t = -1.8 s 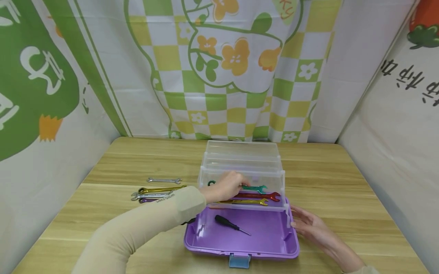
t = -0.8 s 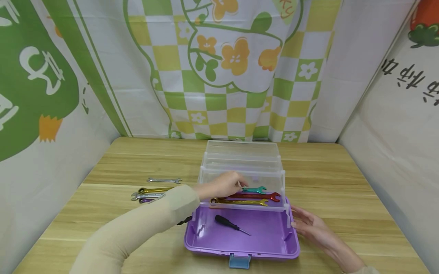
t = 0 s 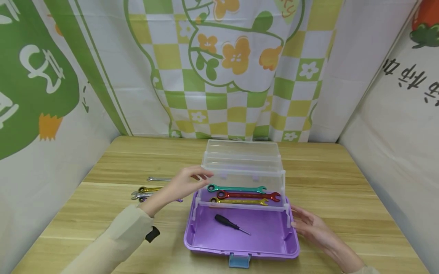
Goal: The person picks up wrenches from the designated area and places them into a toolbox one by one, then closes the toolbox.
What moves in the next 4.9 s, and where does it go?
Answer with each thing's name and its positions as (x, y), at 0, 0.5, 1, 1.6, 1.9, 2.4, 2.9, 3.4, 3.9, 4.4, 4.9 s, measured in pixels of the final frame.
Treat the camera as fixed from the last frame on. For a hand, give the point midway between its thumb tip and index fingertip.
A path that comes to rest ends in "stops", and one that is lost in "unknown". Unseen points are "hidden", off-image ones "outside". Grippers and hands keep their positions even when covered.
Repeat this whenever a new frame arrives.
purple ratchet wrench: (143, 199) (143, 199) (143, 199) (143, 199) (143, 199) (165, 199) (166, 199) (165, 200) (165, 200) (166, 193) (173, 188)
left hand: (207, 177) (183, 188) (167, 195) (159, 197) (158, 196) (158, 197) (159, 198) (158, 199) (156, 199) (155, 195) (160, 191)

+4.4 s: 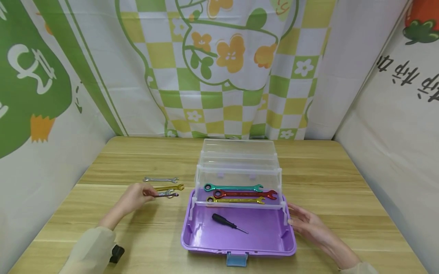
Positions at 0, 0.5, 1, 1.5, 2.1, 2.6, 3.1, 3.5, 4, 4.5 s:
purple ratchet wrench: (158, 196) (162, 190) (174, 184) (194, 178) (216, 178) (229, 181) (234, 181) (236, 183) stops
left hand: (152, 196) (156, 192) (168, 185) (188, 178) (210, 177) (222, 180) (226, 179) stops

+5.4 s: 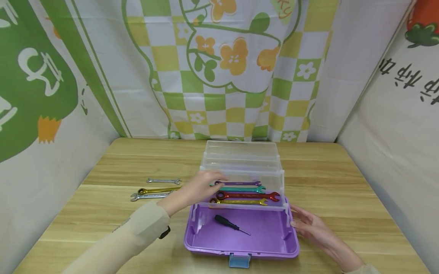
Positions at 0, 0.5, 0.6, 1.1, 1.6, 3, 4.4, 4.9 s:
large silver open-end wrench: (153, 196) (153, 196) (153, 196) (153, 196) (153, 196) (162, 194) (163, 196) (165, 189)
left hand: (221, 182) (198, 184) (194, 185) (178, 187) (168, 190) (158, 193) (156, 197) (157, 193)

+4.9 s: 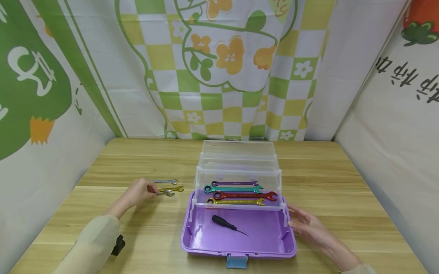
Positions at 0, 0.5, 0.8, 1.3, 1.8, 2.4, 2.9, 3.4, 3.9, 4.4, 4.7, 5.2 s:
large silver open-end wrench: (158, 193) (163, 181) (168, 175) (186, 165) (207, 159) (230, 157) (238, 160) (240, 165) (240, 166) (239, 166) (237, 167) (233, 166)
left hand: (153, 194) (159, 183) (166, 176) (184, 166) (203, 158) (225, 157) (234, 159) (235, 164) (236, 165) (236, 165) (237, 164) (235, 157)

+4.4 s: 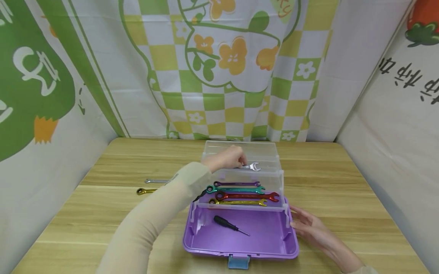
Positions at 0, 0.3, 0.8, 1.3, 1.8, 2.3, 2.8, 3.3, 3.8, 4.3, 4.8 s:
gold ratchet wrench: (150, 191) (150, 191) (150, 191) (150, 191) (150, 191) (150, 191) (150, 191) (150, 191) (167, 190) stops
left hand: (238, 165) (239, 164) (237, 158) (221, 158) (201, 160) (185, 169) (171, 178) (166, 185) (164, 188) stops

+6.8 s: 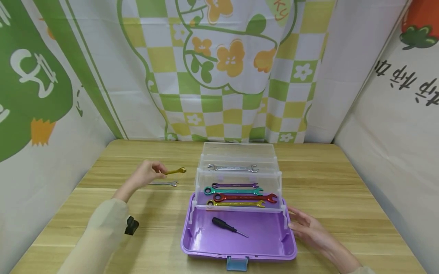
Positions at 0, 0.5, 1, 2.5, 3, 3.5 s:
gold ratchet wrench: (167, 173) (176, 161) (192, 151) (242, 147) (243, 154) (244, 156)
left hand: (162, 174) (171, 162) (187, 152) (235, 147) (237, 153) (237, 155)

